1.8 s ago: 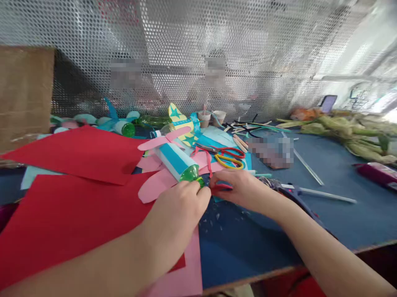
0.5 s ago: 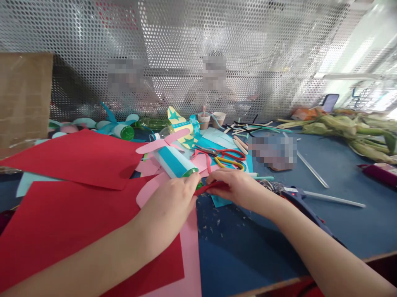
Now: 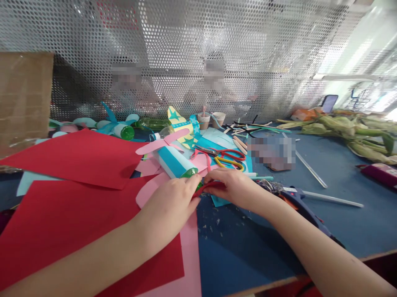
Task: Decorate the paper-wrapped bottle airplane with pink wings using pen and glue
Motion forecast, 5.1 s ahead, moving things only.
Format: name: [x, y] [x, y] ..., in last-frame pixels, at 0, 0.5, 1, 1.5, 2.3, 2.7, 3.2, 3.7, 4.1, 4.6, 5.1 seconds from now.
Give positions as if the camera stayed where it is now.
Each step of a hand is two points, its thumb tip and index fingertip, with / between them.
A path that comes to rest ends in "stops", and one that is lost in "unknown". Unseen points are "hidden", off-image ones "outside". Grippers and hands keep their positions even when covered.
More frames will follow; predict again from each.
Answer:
blue paper-wrapped bottle airplane with pink wings: [175, 162] [175, 161] [174, 160] [175, 160] [175, 160] [173, 157] [173, 153] [174, 159] [164, 143] [167, 138] [203, 145]
red paper propeller: [205, 187] [204, 188] [203, 186] [204, 188] [202, 189] [197, 186] [194, 180] [201, 183] [170, 161] [148, 156] [185, 188]
left hand: [194, 196]/[200, 179] [193, 190]/[199, 189] [194, 192]/[195, 185] [192, 192]/[194, 192] [190, 193]/[194, 189] [192, 189]/[192, 187] [188, 188]/[189, 177] [189, 191]/[191, 182] [168, 168]/[170, 156] [140, 162]/[151, 151] [171, 169]/[186, 173]
right hand: [205, 189]/[204, 187] [202, 192]/[203, 188] [201, 191]/[201, 189] [200, 193]/[201, 191] [200, 194]/[198, 192] [199, 187]/[195, 187] [198, 184]/[197, 177] [195, 188]/[194, 182] [213, 162]/[212, 161] [209, 167]/[208, 171] [224, 145]/[209, 153]

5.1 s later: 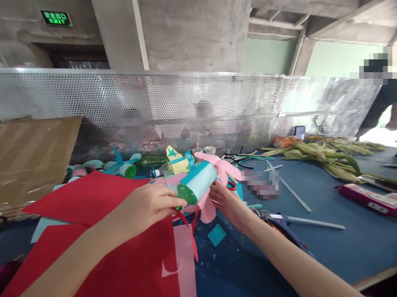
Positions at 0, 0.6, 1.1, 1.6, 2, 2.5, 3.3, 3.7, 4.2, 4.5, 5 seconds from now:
blue paper-wrapped bottle airplane with pink wings: [198, 181] [207, 186] [210, 191] [204, 188] [206, 189] [207, 194] [214, 186] [220, 180] [217, 182] stops
red paper propeller: [185, 221] [196, 235] [205, 254] [192, 230] [190, 231] [190, 236] [196, 206] [188, 190] [184, 198] [187, 200] [183, 201]
left hand: [173, 205]/[186, 207] [184, 217]/[196, 221] [198, 225]/[203, 230] [186, 223]/[196, 220] [183, 224]/[193, 219] [188, 233]/[197, 227] [187, 230]/[193, 179] [172, 175]/[172, 192] [179, 186]/[182, 194] [168, 181]/[165, 173] [172, 185]/[176, 185]
right hand: [216, 180]/[205, 187] [216, 180]/[202, 180] [219, 180]/[204, 181] [217, 179]/[200, 181] [216, 181]/[203, 181] [215, 184]/[204, 185] [220, 180]/[206, 182] [225, 177]/[218, 171] [221, 181]/[214, 174] stops

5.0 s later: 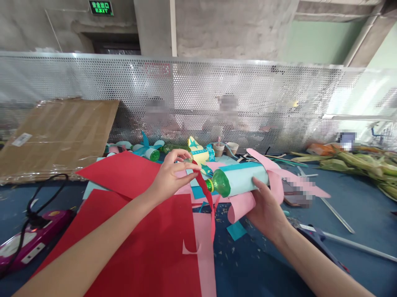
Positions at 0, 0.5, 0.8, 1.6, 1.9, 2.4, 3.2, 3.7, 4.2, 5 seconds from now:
blue paper-wrapped bottle airplane with pink wings: [242, 178] [241, 178] [242, 178] [244, 176] [241, 176] [231, 179] [202, 182] [206, 182] [202, 183] [202, 183]
red paper propeller: [206, 188] [204, 190] [205, 191] [203, 184] [203, 184] [198, 200] [164, 206] [166, 205] stops
small blue paper square: [236, 231] [236, 231] [236, 231] [236, 231] [236, 231] [236, 231] [236, 231] [236, 231] [236, 231] [249, 232]
left hand: [197, 171]/[202, 172] [184, 155]/[186, 157] [135, 134]/[139, 141] [202, 172]/[203, 177] [201, 171]/[209, 176] [200, 170]/[199, 169] [180, 189]/[190, 175] [204, 193]/[201, 189] [254, 273]/[248, 247] [256, 281]/[252, 242]
right hand: [249, 176]/[236, 170] [248, 177]/[239, 169] [248, 177]/[241, 170] [250, 176]/[243, 169] [248, 176]/[244, 169] [241, 178]/[233, 173] [219, 214]/[216, 220] [272, 215]/[288, 220] [310, 242]/[316, 227] [249, 240]/[237, 229]

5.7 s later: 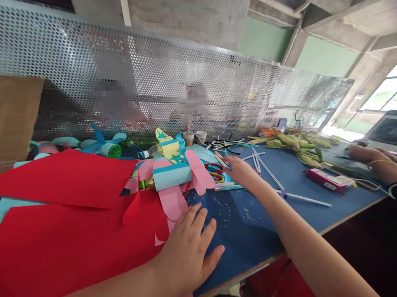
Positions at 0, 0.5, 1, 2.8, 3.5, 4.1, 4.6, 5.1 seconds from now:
teal pen: [230, 187] [225, 189] hidden hidden [150, 179] [142, 178] [150, 185] [153, 176]
left hand: [222, 247]/[216, 222] [226, 251]/[213, 225] [229, 257]/[212, 223] [191, 197]/[194, 188] [191, 192]/[199, 185] [193, 187]/[200, 180] [191, 182]/[189, 196] [186, 174]/[184, 191]
right hand: [225, 168]/[219, 164] [233, 187]/[228, 187] unknown

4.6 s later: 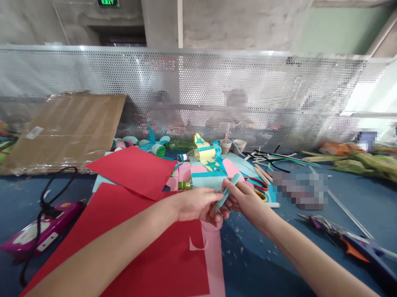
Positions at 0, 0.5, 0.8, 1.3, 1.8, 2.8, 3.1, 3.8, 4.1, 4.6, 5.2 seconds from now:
teal pen: [227, 192] [234, 184] [254, 161] [236, 187] [280, 164] [235, 194] [231, 196] [223, 204] [231, 201] [228, 205] [223, 208]
left hand: [232, 192]/[228, 206] [227, 182]/[223, 199] [204, 164]/[216, 185] [208, 168]/[217, 185] [237, 238]/[218, 220] [187, 169]/[175, 161] [180, 163]/[172, 165] [253, 273]/[224, 226] [254, 274]/[224, 227] [252, 274]/[223, 227] [249, 272]/[223, 228]
right hand: [223, 178]/[225, 191] [232, 172]/[236, 185] [268, 154]/[258, 159] [229, 191]/[230, 191] [262, 166]/[269, 169] [222, 182]/[226, 187] [217, 187]/[222, 192] [205, 202]/[213, 201] [213, 197]/[221, 201] [211, 199]/[217, 202] [210, 200]/[212, 200]

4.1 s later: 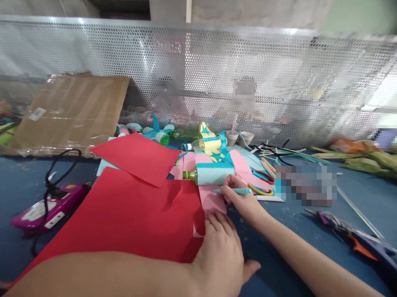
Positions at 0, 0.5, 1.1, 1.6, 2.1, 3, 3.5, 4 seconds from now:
teal pen: [236, 191] [233, 195] [228, 198] [230, 192] [228, 192] [237, 194] [230, 193] [228, 192]
right hand: [218, 186]/[226, 190] [216, 189]/[222, 192] [215, 190]/[217, 190] [214, 186]/[223, 190] [212, 185]/[220, 190] [218, 188]/[225, 193] [212, 186]/[221, 191] [212, 186]/[219, 190]

